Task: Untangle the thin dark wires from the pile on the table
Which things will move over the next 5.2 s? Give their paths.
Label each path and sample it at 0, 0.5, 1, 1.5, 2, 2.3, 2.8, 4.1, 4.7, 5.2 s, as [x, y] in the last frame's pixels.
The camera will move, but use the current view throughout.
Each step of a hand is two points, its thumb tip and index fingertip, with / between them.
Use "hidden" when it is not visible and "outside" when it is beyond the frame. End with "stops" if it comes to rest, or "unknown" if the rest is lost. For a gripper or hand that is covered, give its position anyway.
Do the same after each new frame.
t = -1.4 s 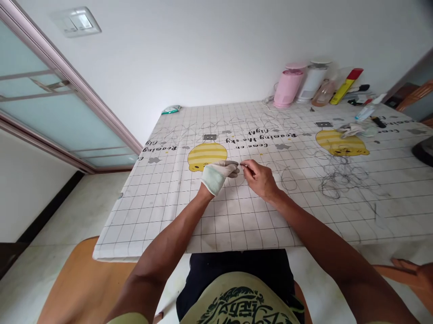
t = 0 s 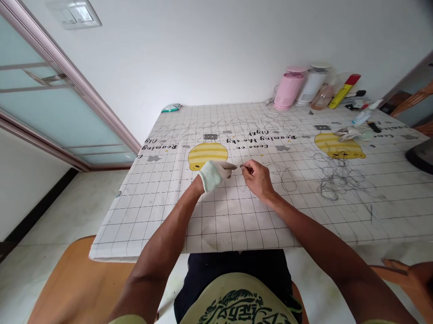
thin dark wire strand: [239, 167] [243, 159] [241, 162] [242, 165] [240, 169] [240, 170] [241, 163] [242, 163] [251, 161] [246, 162]
left hand: [228, 171]/[237, 169] [224, 154]/[227, 162] [233, 162]/[237, 164] [236, 169]/[241, 169] [234, 170]/[241, 171] [233, 171]/[241, 171] [229, 158]/[232, 159] [234, 160]/[236, 163] [242, 167]/[243, 167] [235, 165]/[238, 167]
right hand: [244, 168]/[243, 171] [253, 161]/[251, 164] [246, 165]/[244, 165] [248, 167]/[242, 165] [248, 172]/[241, 171] [249, 171]/[241, 172] [248, 166]/[245, 167] [249, 167]/[247, 168] [259, 160]/[256, 160] [253, 160]/[252, 164]

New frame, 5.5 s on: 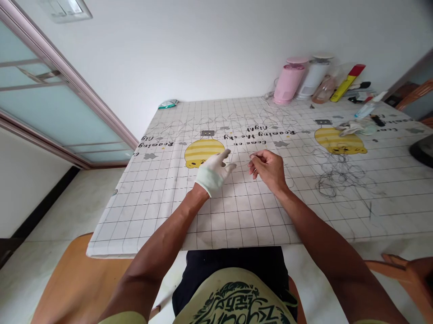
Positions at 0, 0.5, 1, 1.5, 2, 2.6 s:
left hand: [233, 164]/[233, 155] [228, 167]/[230, 172] [228, 170]/[227, 179] [227, 170]/[225, 177] [227, 171]/[226, 179] [229, 167]/[227, 172]

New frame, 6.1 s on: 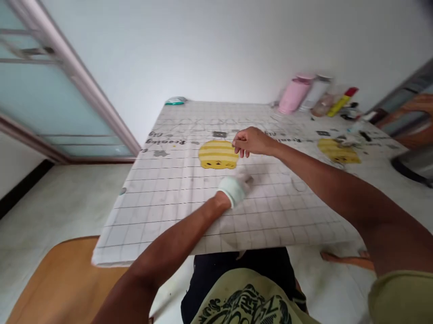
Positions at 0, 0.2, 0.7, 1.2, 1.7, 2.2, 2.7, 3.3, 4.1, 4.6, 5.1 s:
thin dark wire strand: hidden hidden [295, 163] [289, 158] [272, 161] [271, 153] [262, 161] [260, 164] [260, 164] [261, 165] [261, 168]
left hand: [250, 184]/[253, 186] [241, 170]/[241, 178] [243, 170]/[242, 177] [243, 171]/[242, 177] [269, 166]/[267, 164] [254, 161]/[256, 161] [253, 168]/[255, 166] [251, 168]/[251, 169] [250, 164]/[254, 169] [251, 166]/[254, 166] unknown
right hand: [228, 147]/[236, 150] [280, 154]/[285, 157] [301, 169]/[295, 165] [294, 161]/[291, 162] [280, 164]/[274, 168] [289, 153]/[284, 148] [278, 160]/[268, 157] [276, 162]/[266, 162] [274, 169]/[264, 169] [273, 165]/[269, 173] [263, 168]/[261, 178]

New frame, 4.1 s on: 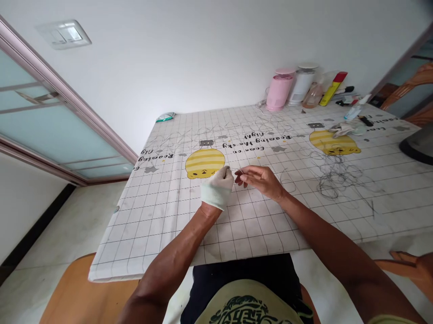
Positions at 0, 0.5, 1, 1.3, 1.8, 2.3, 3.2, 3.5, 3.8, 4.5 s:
thin dark wire strand: [233, 171] [236, 171] [235, 175] [233, 179] [235, 181] [238, 175] [239, 176] [239, 175] [234, 172] [235, 171]
right hand: [242, 176]/[236, 176] [243, 171]/[244, 178] [234, 175]/[237, 184] [236, 175]/[236, 182] [240, 174]/[239, 181] [245, 168]/[246, 175] [240, 179]/[249, 186] [240, 178]/[246, 185] [237, 175]/[237, 177] [238, 173]/[239, 177]

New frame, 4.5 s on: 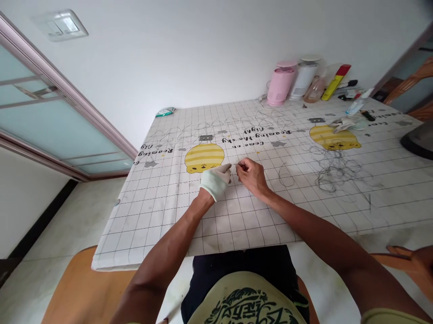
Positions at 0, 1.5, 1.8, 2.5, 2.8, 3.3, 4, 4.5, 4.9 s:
left hand: [228, 170]/[234, 167] [219, 177]/[227, 172] unknown
right hand: [237, 167]/[238, 171] [235, 162]/[238, 168] [237, 162]/[239, 167] [243, 162]/[243, 161] [239, 168]/[234, 163] [237, 168]/[233, 167] [236, 174]/[230, 177] [238, 170]/[232, 166] [242, 166]/[236, 166]

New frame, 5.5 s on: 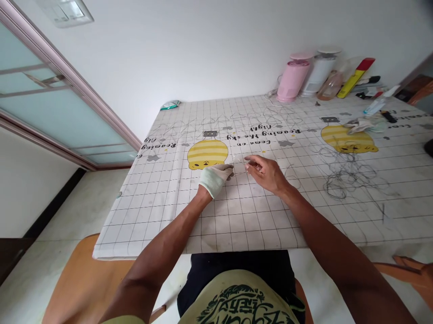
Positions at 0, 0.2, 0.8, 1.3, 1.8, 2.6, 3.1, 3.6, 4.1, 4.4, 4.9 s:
thin dark wire strand: [240, 163] [238, 164] [238, 167] [235, 175] [240, 166] stops
left hand: [231, 169]/[236, 169] [233, 170]/[239, 172] [236, 167]/[238, 172] [234, 172]/[230, 181] [236, 176]/[241, 173] [230, 169]/[233, 168] [230, 171]/[235, 170] [229, 173]/[234, 169] [229, 172]/[233, 169] [229, 171]/[234, 170] [230, 170]/[234, 174]
right hand: [246, 167]/[243, 161] [243, 168]/[240, 163] [240, 170]/[238, 173] [241, 178]/[239, 187] [247, 168]/[241, 162] [250, 160]/[246, 164] [245, 167]/[243, 166] stops

